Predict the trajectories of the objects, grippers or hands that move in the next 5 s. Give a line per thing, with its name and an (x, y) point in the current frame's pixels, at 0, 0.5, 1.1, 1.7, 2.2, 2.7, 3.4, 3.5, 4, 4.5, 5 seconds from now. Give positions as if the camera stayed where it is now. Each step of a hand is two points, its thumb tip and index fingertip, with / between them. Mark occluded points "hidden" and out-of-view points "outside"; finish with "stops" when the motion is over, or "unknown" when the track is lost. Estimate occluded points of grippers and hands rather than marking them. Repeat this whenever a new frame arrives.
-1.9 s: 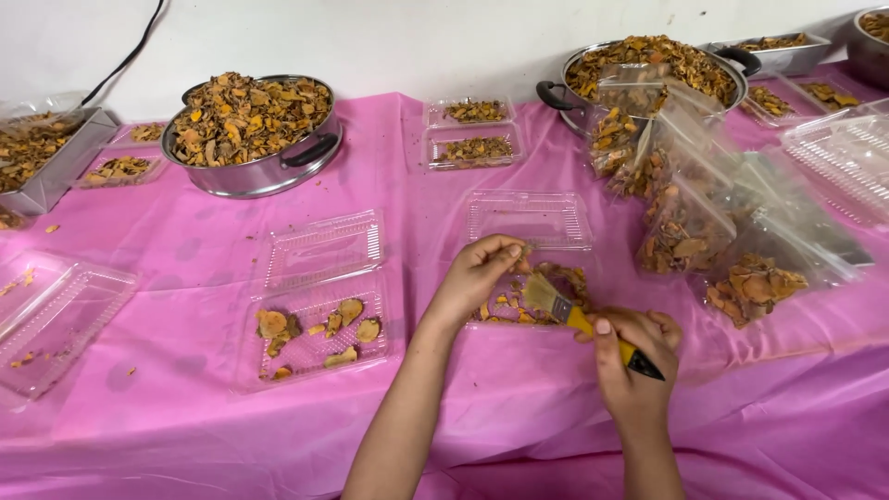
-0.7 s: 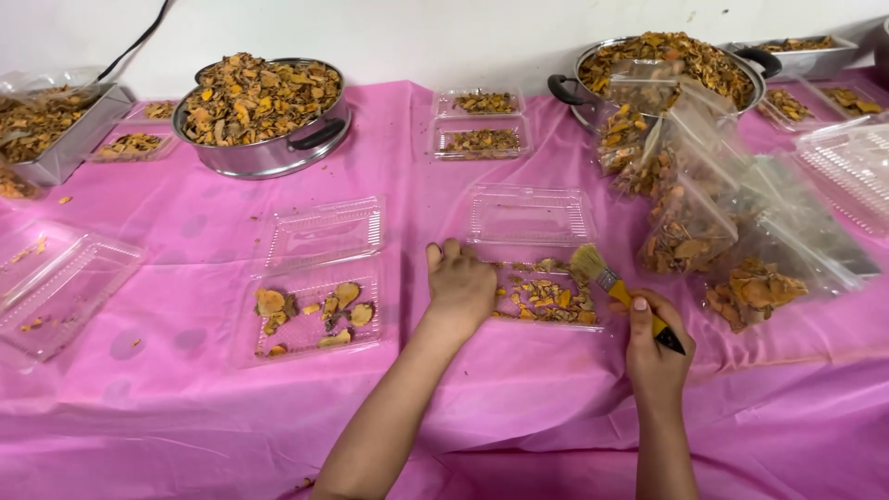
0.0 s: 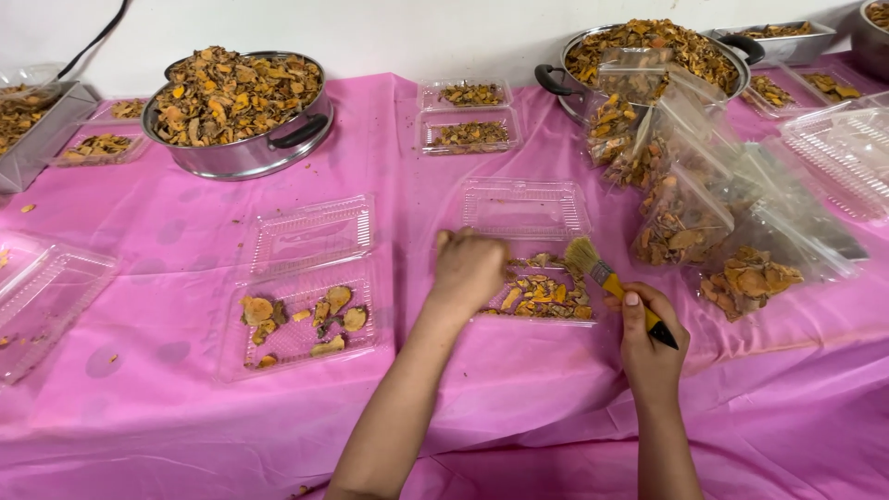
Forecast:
yellow-handled paintbrush: (620, 292) (619, 291) (617, 292) (584, 315) (559, 316) (631, 274) (620, 284) (615, 286) (579, 299) (580, 281) (616, 293)
dried turmeric slice: hidden hidden hidden (514, 245) (512, 240) (433, 281) (323, 338) stops
dried turmeric slice: hidden hidden hidden hidden hidden hidden (538, 259) (529, 244) (518, 230) (515, 225) (440, 219)
left hand: (497, 269)/(496, 270) (520, 301)/(505, 292) (526, 306)/(517, 305) (513, 240)/(523, 238) (505, 235)/(519, 246) (359, 310)/(358, 297) (538, 267)/(545, 257) (527, 249)/(532, 238) (518, 228)/(529, 226) (511, 227)/(517, 221) (438, 222)/(449, 215)
right hand: (632, 291)/(622, 286) (633, 291)/(623, 286) (630, 292)/(620, 286) (598, 313)/(586, 320) (568, 315)/(563, 320) (661, 272)/(644, 281) (645, 280)/(627, 278) (640, 290)/(623, 284) (586, 297)/(581, 303) (588, 288)/(576, 281) (635, 291)/(616, 287)

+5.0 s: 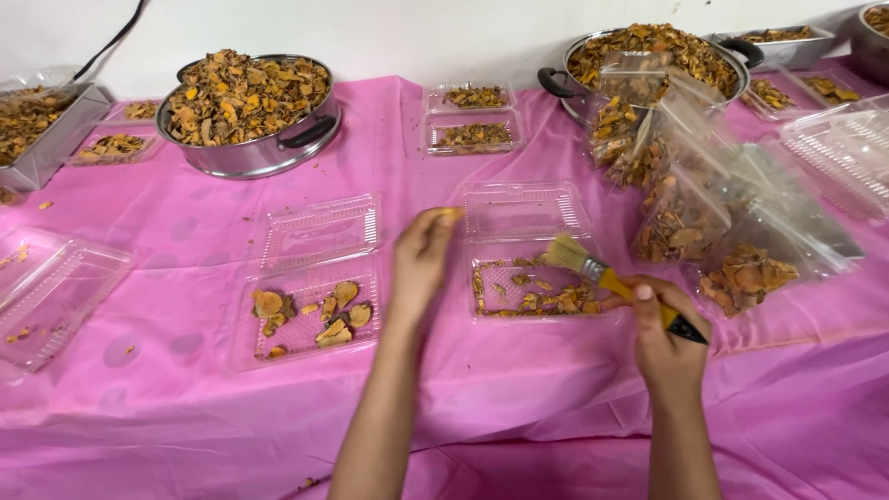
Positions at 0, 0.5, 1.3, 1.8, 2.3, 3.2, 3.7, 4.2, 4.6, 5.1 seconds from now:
yellow-handled paintbrush: (622, 286) (632, 291) (630, 296) (621, 289) (564, 306) (637, 293) (634, 295) (602, 308) (612, 293) (598, 302)
dried turmeric slice: hidden hidden hidden (525, 262) (514, 239) hidden hidden hidden hidden hidden
dried turmeric slice: hidden hidden hidden hidden hidden hidden (548, 266) (537, 244) (530, 260) (531, 238)
left hand: (449, 216)/(460, 210) (361, 302)/(361, 299) (532, 323)/(519, 271) (525, 264)/(529, 257) (506, 239)/(513, 229) (533, 300)/(526, 279) (547, 276)/(545, 271) (536, 251)/(537, 250) (529, 268)/(530, 258) (525, 240)/(537, 234)
right hand: (641, 285)/(622, 281) (658, 288)/(637, 286) (664, 292)/(636, 284) (648, 293)/(630, 281) (573, 299)/(566, 297) (659, 295)/(641, 288) (655, 300)/(638, 291) (610, 300)/(602, 300) (617, 291)/(609, 296) (616, 300)/(598, 298)

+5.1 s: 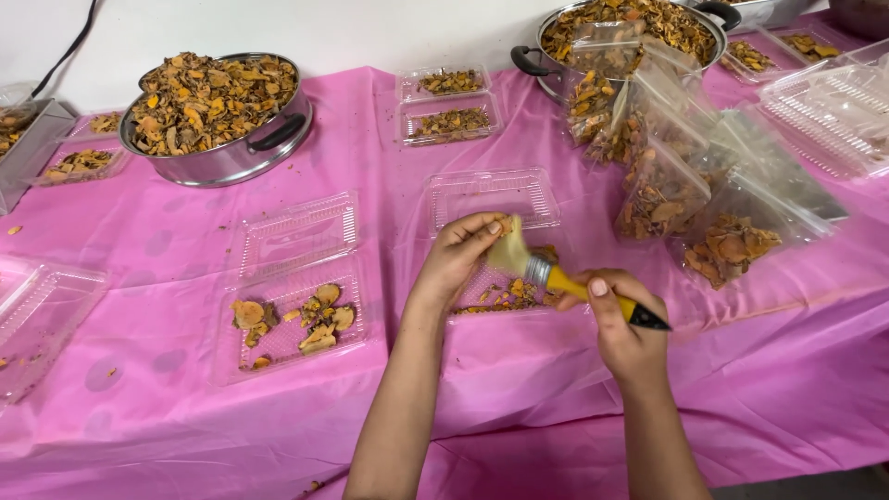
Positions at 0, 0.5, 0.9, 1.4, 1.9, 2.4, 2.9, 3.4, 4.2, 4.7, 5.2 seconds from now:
yellow-handled paintbrush: (572, 285) (609, 277) (619, 283) (625, 281) (570, 278) (523, 293) (597, 279) (609, 278) (570, 277) (610, 272) (617, 269)
dried turmeric slice: (504, 224) (408, 260) hidden hidden hidden hidden hidden hidden hidden hidden hidden
bright orange turmeric slice: hidden (509, 255) (509, 255) (506, 235) (504, 218) (483, 209) hidden hidden hidden hidden hidden
left hand: (498, 227)/(510, 219) (402, 266)/(405, 256) (463, 263)/(494, 240) (507, 259)/(508, 257) (501, 213)/(507, 222) (479, 208)/(488, 225) (415, 278)/(411, 261) (524, 290)/(529, 283) (509, 229)/(513, 214) (326, 246)/(327, 230) (559, 286)/(548, 250)
right hand: (590, 280)/(572, 280) (639, 278)/(613, 276) (643, 277)/(624, 277) (647, 275)/(628, 275) (576, 277)/(572, 276) (529, 296)/(523, 292) (609, 278)/(592, 268) (624, 279)/(606, 269) (581, 284)/(569, 275) (625, 266)/(608, 264) (649, 262)/(625, 259)

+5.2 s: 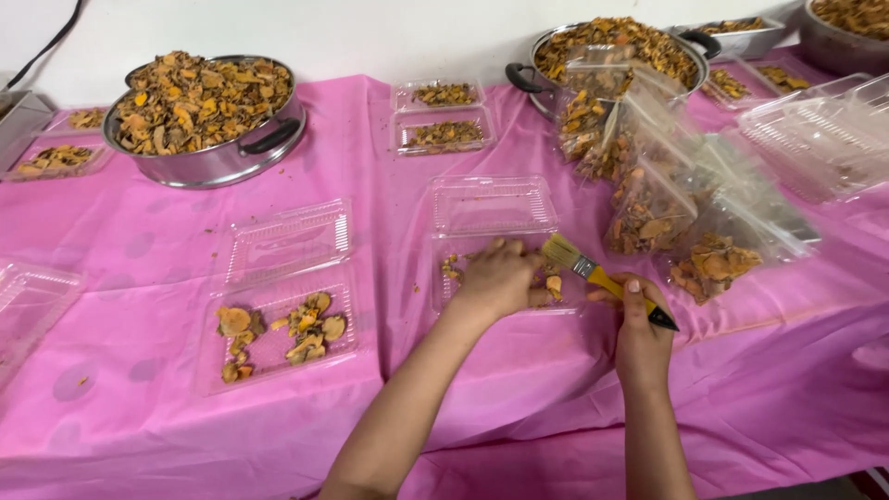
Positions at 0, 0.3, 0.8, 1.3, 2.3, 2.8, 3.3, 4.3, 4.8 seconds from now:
yellow-handled paintbrush: (608, 283) (609, 282) (608, 285) (546, 298) (578, 277) (585, 285) (599, 283) (598, 279) (586, 275)
dried turmeric slice: hidden hidden hidden (501, 225) (492, 217) (373, 248) hidden hidden hidden
left hand: (550, 299)/(540, 263) (529, 285)/(532, 276) (531, 278)/(523, 264) (495, 231)/(497, 236) (494, 220)/(496, 234) (373, 248)/(368, 249) (497, 286)/(472, 252) (511, 298)/(507, 268) (500, 249)/(504, 231)
right hand: (640, 278)/(616, 274) (640, 279)/(617, 275) (635, 280)/(612, 276) (554, 292)/(545, 293) (591, 273)/(574, 278) (593, 280)/(578, 281) (615, 276)/(596, 273) (612, 272)/(596, 268) (598, 282)/(584, 271)

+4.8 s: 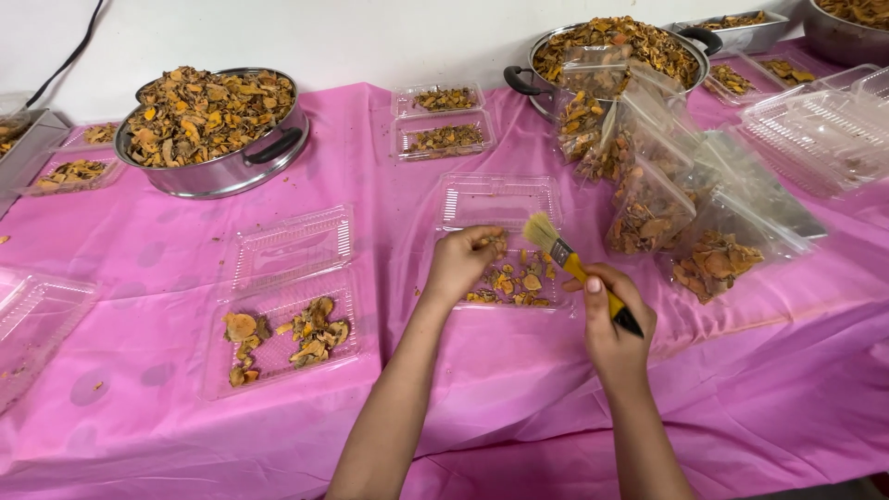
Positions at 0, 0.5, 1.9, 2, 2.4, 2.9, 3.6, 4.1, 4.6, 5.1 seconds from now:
yellow-handled paintbrush: (581, 272) (541, 293) (569, 283) (551, 291) (568, 281) (598, 279) (605, 283) (572, 293) (600, 288) (635, 303)
dried turmeric slice: (499, 243) (480, 224) hidden hidden hidden hidden hidden hidden hidden hidden
dried turmeric slice: hidden hidden (509, 240) (507, 236) (457, 217) hidden hidden hidden hidden hidden
dried turmeric slice: hidden hidden hidden hidden hidden hidden (521, 240) (499, 222) hidden hidden
left hand: (499, 248)/(503, 230) (472, 225)/(476, 214) (508, 244)/(515, 224) (502, 245)/(511, 227) (461, 226)/(465, 212) (420, 299)/(411, 290) (526, 249)/(529, 231) (505, 228)/(508, 214) (338, 304)/(341, 307) (467, 309)/(468, 311)
right hand: (593, 278)/(579, 268) (550, 293)/(543, 287) (587, 293)/(575, 283) (558, 292)/(551, 293) (572, 278)/(566, 284) (607, 272)/(593, 268) (625, 284)/(607, 275) (578, 289)/(568, 288) (612, 287)/(597, 281) (652, 305)/(638, 296)

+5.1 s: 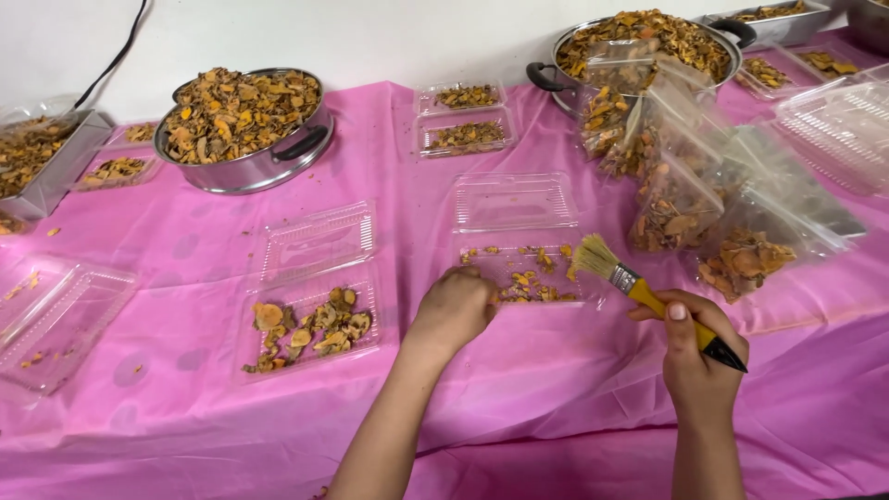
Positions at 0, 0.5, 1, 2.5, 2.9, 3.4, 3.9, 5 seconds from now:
yellow-handled paintbrush: (656, 303) (590, 269) (570, 262) (599, 249) (593, 254) stops
clear plastic clamshell container: (518, 237) (519, 235) (510, 244) (530, 240) (537, 233) (549, 229) (543, 228) (536, 238)
left hand: (484, 306)/(485, 308) (543, 284)/(552, 276) (503, 314)/(528, 300) (485, 278)/(482, 283) (501, 265)/(505, 266) (520, 261)/(533, 262) (513, 255)/(519, 240) (515, 268)/(513, 263)
right hand: (673, 305)/(658, 296) (590, 292)/(590, 269) (568, 279)/(568, 253) (605, 267)/(604, 246) (593, 268)/(594, 246) stops

